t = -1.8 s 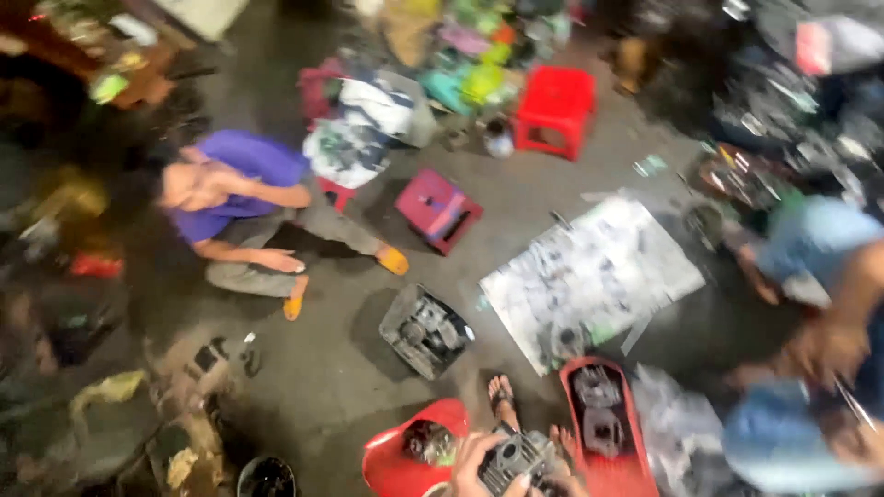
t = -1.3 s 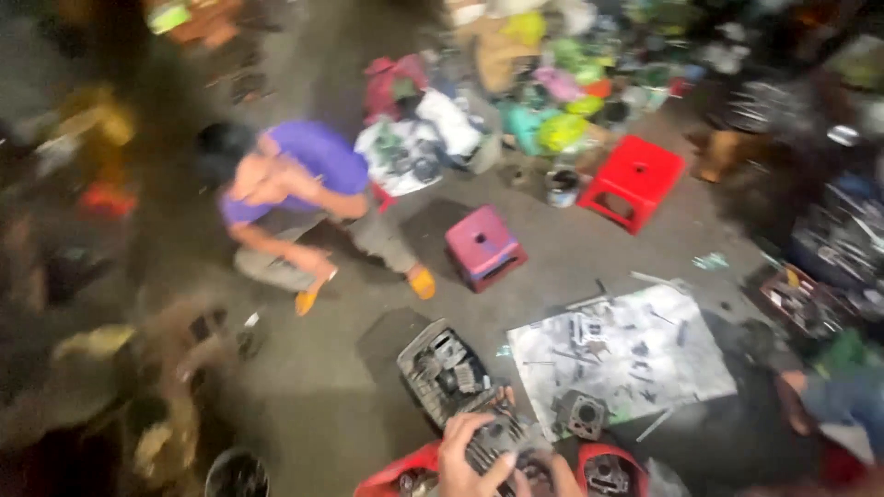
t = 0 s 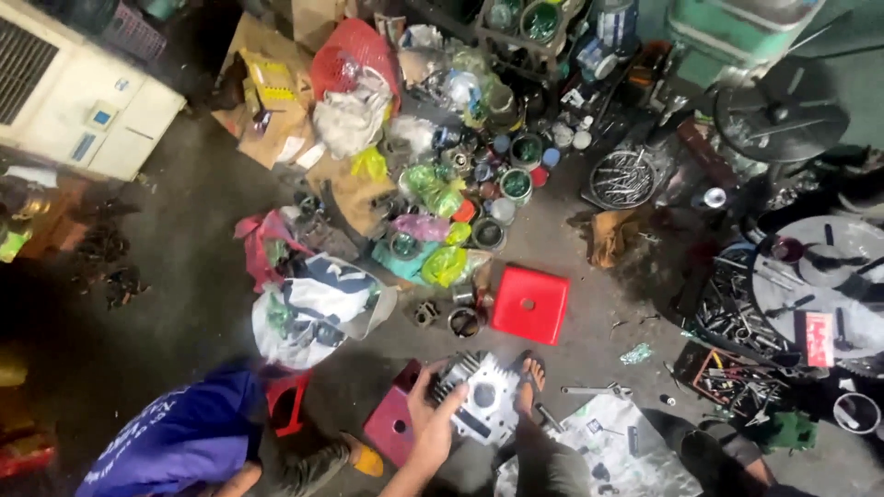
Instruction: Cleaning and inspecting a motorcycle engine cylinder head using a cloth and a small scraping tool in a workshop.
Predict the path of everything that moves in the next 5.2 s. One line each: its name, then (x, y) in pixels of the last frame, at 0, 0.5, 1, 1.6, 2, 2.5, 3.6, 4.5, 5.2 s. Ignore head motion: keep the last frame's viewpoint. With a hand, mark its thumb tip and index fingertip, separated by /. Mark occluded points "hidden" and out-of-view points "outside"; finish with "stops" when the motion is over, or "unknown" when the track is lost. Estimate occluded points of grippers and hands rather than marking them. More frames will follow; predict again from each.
finned metal cylinder head: (477, 396) (520, 325) (628, 260) (766, 193) (768, 162) (717, 176) (668, 186) stops
left hand: (465, 388)/(454, 369) (508, 309)/(499, 290) (616, 245)/(598, 229) (748, 170)/(725, 162) (761, 136)/(755, 133) (729, 161)/(723, 157) (673, 184)/(681, 174) stops

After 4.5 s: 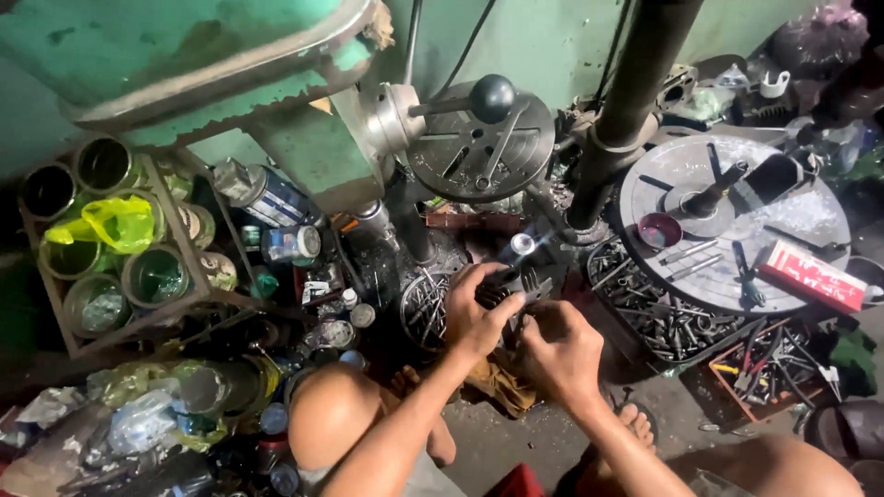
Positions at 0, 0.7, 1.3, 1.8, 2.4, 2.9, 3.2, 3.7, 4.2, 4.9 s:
finned metal cylinder head: (514, 302) (509, 305) (504, 305) (510, 310) (514, 317) (515, 312) (514, 309) (523, 309) (524, 312) (534, 318)
small thin scraping tool: (522, 318) (518, 334) (512, 340) (512, 345) hidden hidden hidden hidden hidden (559, 334)
left hand: (520, 294)/(508, 272) (517, 300)/(505, 281) (514, 298)/(503, 274) (518, 299)/(508, 277) (516, 291)/(507, 274) (524, 313)/(491, 270) (529, 321)/(485, 263) (530, 309)/(505, 272) (532, 314)/(514, 278) (539, 325)/(508, 272)
right hand: (531, 318)/(532, 309) (528, 327)/(529, 317) (525, 323)/(529, 317) (526, 326)/(531, 318) (517, 337)/(516, 325) (535, 335)/(522, 318) (526, 330)/(509, 327) (544, 325)/(541, 321) (542, 334)/(540, 327) (558, 340)/(552, 336)

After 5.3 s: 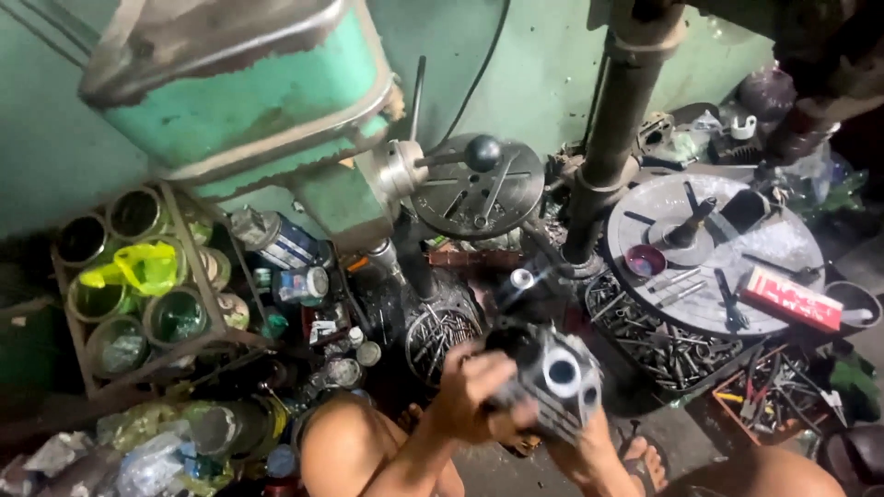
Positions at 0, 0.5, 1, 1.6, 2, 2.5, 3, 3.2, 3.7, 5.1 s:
finned metal cylinder head: (543, 380) (496, 407) (437, 431) (412, 397) (434, 386) (426, 385) (459, 403) (462, 399) (458, 408) (493, 380)
left hand: (534, 399)/(535, 378) (490, 473)/(492, 459) (433, 473)/(427, 479) (444, 445)/(360, 386) (408, 383)/(385, 362) (455, 439)/(367, 385) (436, 419)/(426, 360) (474, 429)/(438, 353) (461, 411)/(437, 370) (503, 338)/(480, 307)
right hand: (560, 370)/(551, 353) (529, 388)/(512, 374) (464, 409)/(445, 402) (463, 400)/(462, 423) (481, 377)/(478, 366) (466, 407)/(474, 356) (466, 438)/(471, 354) (466, 424)/(472, 359) (467, 412)/(470, 366) (511, 375)/(514, 383)

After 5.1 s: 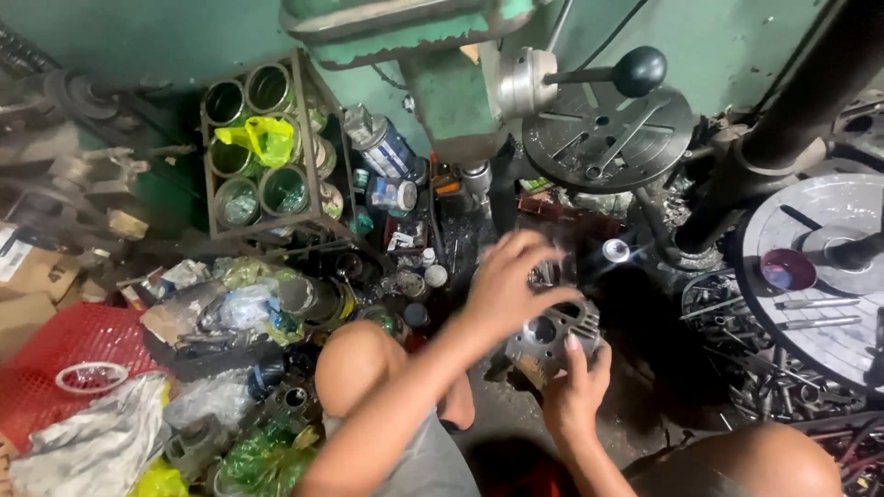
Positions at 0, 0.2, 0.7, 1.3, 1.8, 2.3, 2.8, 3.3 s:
finned metal cylinder head: (552, 335) (575, 318) (576, 317) (580, 319) (568, 325) (554, 327) (496, 320) (323, 286)
left hand: (579, 297)/(563, 259) (567, 333)/(560, 321) (561, 328)/(559, 322) (565, 327)/(559, 320) (551, 337)/(543, 326) (539, 339)/(528, 334) (495, 391)/(481, 282) (340, 330)/(323, 255)
right hand: (573, 338)/(574, 347) (595, 335)/(602, 339) (587, 337)/(603, 339) (589, 337)/(612, 336) (576, 339)/(589, 346) (566, 339)/(586, 339) (485, 306)/(519, 315) (487, 259)/(488, 256)

